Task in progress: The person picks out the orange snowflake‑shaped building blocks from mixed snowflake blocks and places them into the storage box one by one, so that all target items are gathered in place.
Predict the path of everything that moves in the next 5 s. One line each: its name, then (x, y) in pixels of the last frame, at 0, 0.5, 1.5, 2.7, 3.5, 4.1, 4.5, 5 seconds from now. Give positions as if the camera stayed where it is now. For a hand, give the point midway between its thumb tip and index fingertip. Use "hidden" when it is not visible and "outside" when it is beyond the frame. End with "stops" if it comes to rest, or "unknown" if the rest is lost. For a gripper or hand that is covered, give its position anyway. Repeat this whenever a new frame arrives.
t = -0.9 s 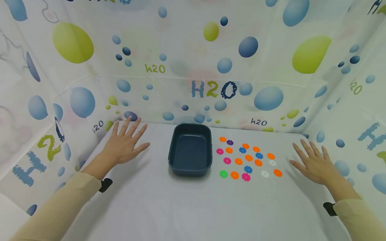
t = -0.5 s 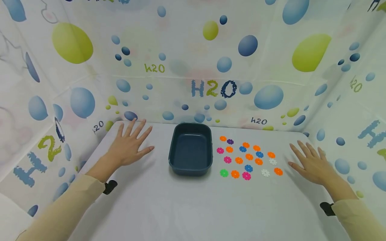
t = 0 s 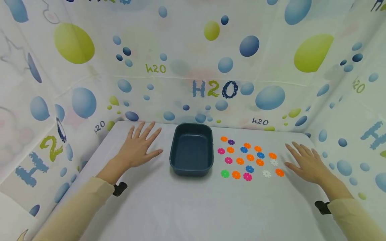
orange snowflake block: (273, 156) (273, 156) (273, 156) (271, 155) (268, 150) (255, 147) (243, 147) (230, 149)
left hand: (156, 140) (160, 139) (165, 140) (169, 145) stops
right hand: (280, 155) (275, 155) (271, 157) (270, 157) (265, 149) (253, 146) (241, 146) (227, 147)

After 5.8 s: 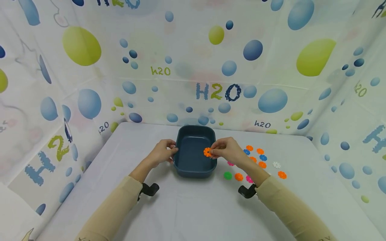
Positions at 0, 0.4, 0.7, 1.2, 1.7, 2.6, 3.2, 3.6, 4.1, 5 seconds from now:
orange snowflake block: (208, 152) (199, 149) (194, 143) (190, 136) (189, 136) (187, 140) stops
right hand: (206, 151) (196, 148) (191, 142) (187, 135) (185, 135) (185, 140) (184, 134) (185, 132) (201, 142) (257, 151)

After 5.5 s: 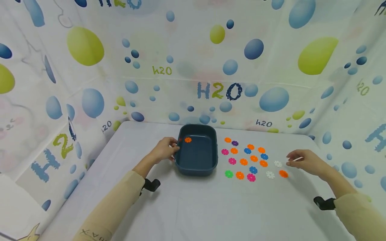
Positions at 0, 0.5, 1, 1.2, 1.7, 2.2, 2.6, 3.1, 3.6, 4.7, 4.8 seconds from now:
orange snowflake block: (283, 173) (283, 173) (283, 173) (284, 173) (282, 173) (267, 161) (258, 151) (230, 144) (204, 138) (188, 144) (187, 145)
right hand: (281, 161) (278, 174) (278, 174) (279, 174) (276, 170) (263, 159) (254, 150) (226, 143) (200, 136) (185, 144) (184, 144)

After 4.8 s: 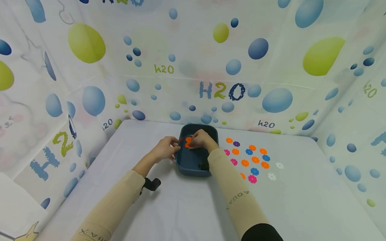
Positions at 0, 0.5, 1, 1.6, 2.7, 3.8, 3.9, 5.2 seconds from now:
right hand: (185, 144) (185, 144) (186, 142) (187, 136) (232, 147) (263, 150) (262, 151) (261, 147)

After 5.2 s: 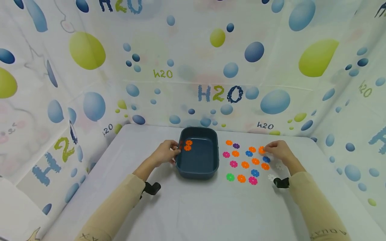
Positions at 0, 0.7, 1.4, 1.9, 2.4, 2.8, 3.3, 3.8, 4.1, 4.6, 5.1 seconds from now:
orange snowflake block: (262, 150) (251, 148) (230, 149) (211, 146) (196, 144) (188, 145) (187, 146) (186, 154) stops
right hand: (260, 148) (249, 146) (228, 148) (209, 145) (194, 142) (185, 142) (184, 145) (183, 151) (184, 152) (185, 152) (184, 143)

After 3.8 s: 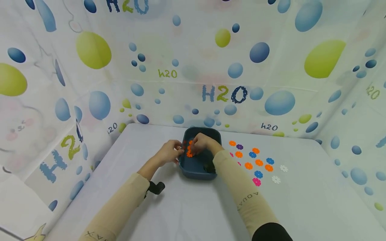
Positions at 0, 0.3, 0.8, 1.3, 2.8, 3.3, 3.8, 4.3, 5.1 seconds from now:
orange snowflake block: (269, 168) (269, 168) (269, 168) (269, 168) (269, 168) (269, 168) (269, 167) (269, 167) (253, 160)
right hand: (187, 151) (187, 152) (188, 152) (188, 143) (254, 159) (266, 168) (266, 168) (266, 166) (250, 159)

